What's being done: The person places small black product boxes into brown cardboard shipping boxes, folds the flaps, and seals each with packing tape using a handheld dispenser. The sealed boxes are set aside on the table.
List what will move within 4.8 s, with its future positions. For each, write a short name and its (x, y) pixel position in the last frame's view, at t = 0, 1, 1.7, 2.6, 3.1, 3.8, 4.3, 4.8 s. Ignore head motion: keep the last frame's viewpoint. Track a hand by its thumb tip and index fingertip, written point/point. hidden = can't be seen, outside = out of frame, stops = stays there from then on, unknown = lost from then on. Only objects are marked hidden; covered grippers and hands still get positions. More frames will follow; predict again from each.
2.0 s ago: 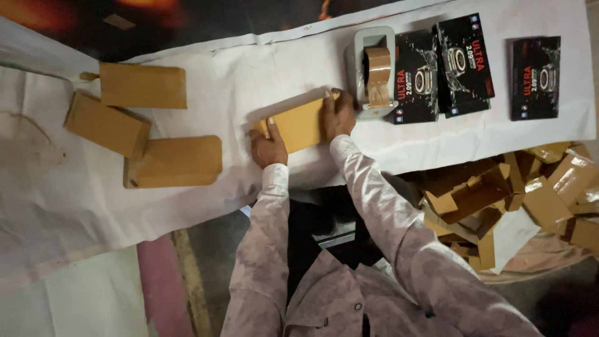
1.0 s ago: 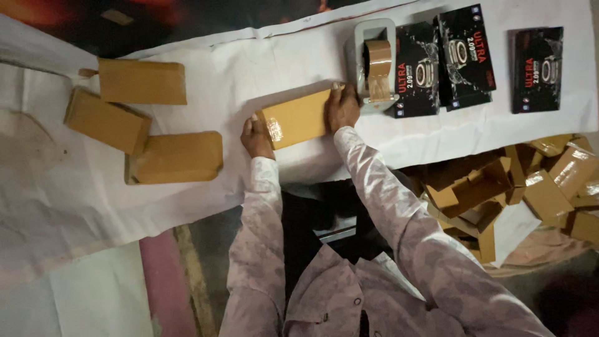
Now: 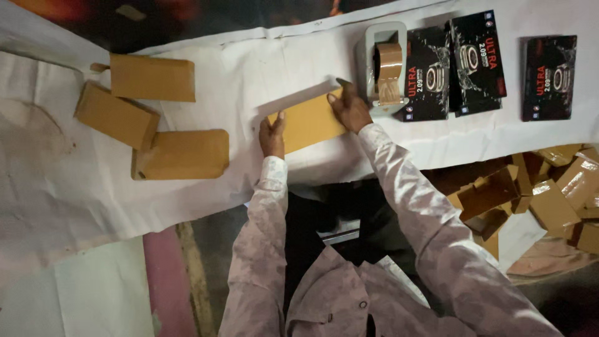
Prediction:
brown cardboard shipping box: (309, 122) (316, 120) (323, 135) (424, 187) (549, 230) (562, 249) hidden hidden
black ULTRA product box: (549, 78) (549, 78) (549, 78) (549, 78) (549, 78) (549, 78) (536, 72) (465, 67)
left hand: (282, 113)/(278, 121) (284, 111)/(282, 118) (286, 123)/(289, 135) (383, 142)/(368, 153) (352, 160)/(352, 159) (281, 138)/(282, 140) (279, 132)/(276, 140) (282, 139)/(280, 143)
right hand: (332, 95)/(342, 78) (348, 96)/(351, 92) (351, 114)/(359, 103) (433, 197)/(430, 191) (532, 261)/(513, 250) (400, 137)/(394, 139) (502, 103)/(568, 87) (441, 112)/(471, 86)

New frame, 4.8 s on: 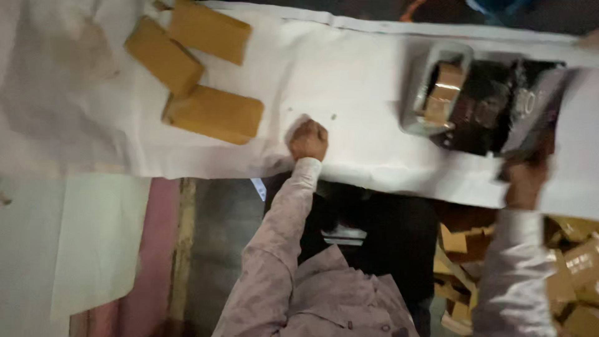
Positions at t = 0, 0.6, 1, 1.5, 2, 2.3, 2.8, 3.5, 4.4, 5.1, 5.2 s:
black ULTRA product box: (538, 112) (365, 102) stops
brown cardboard shipping box: (210, 31) (210, 31) (222, 26) (283, 130) (287, 123) (320, 147) (322, 138) (346, 141) (360, 133) (365, 137) (359, 148)
left hand: (319, 128)/(315, 131) (261, 60)/(232, 38) (258, 37)/(246, 23) (320, 143)/(318, 131) (290, 120)/(282, 104) (306, 136)/(308, 130) (304, 151)/(303, 130) (354, 160)/(339, 130) (378, 157)/(359, 111) (375, 164)/(352, 118) (364, 154)/(347, 119)
right hand: (491, 149)/(529, 132) (337, 170)/(348, 144) (345, 194)/(345, 183) (349, 190)/(350, 181) (347, 201)/(349, 185) (344, 184)/(358, 150) (371, 161)/(356, 155) (373, 168)/(369, 154) (380, 150)/(387, 135) (397, 129)/(391, 125) (385, 129)/(381, 128)

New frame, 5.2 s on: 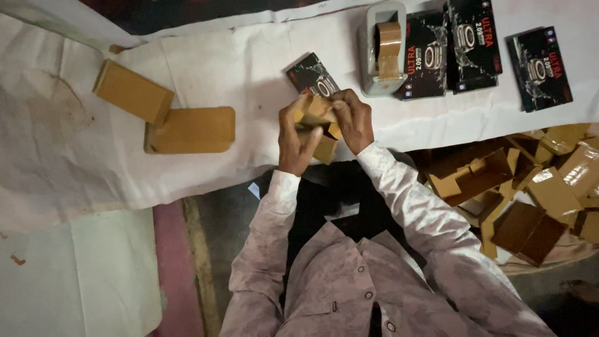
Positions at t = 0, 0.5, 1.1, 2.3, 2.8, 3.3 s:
brown cardboard shipping box: (318, 126) (319, 142) (314, 134) (321, 134) (310, 129) (314, 136)
left hand: (322, 131)/(295, 100) (307, 124)/(304, 102) (305, 128)/(295, 106) (311, 131)/(312, 111) (306, 101)/(300, 75) (295, 122)/(294, 88)
right hand: (335, 100)/(334, 101) (337, 97)/(335, 105) (326, 124)/(334, 116) (331, 107)/(333, 104) (327, 101)/(330, 98) (322, 115)/(324, 109)

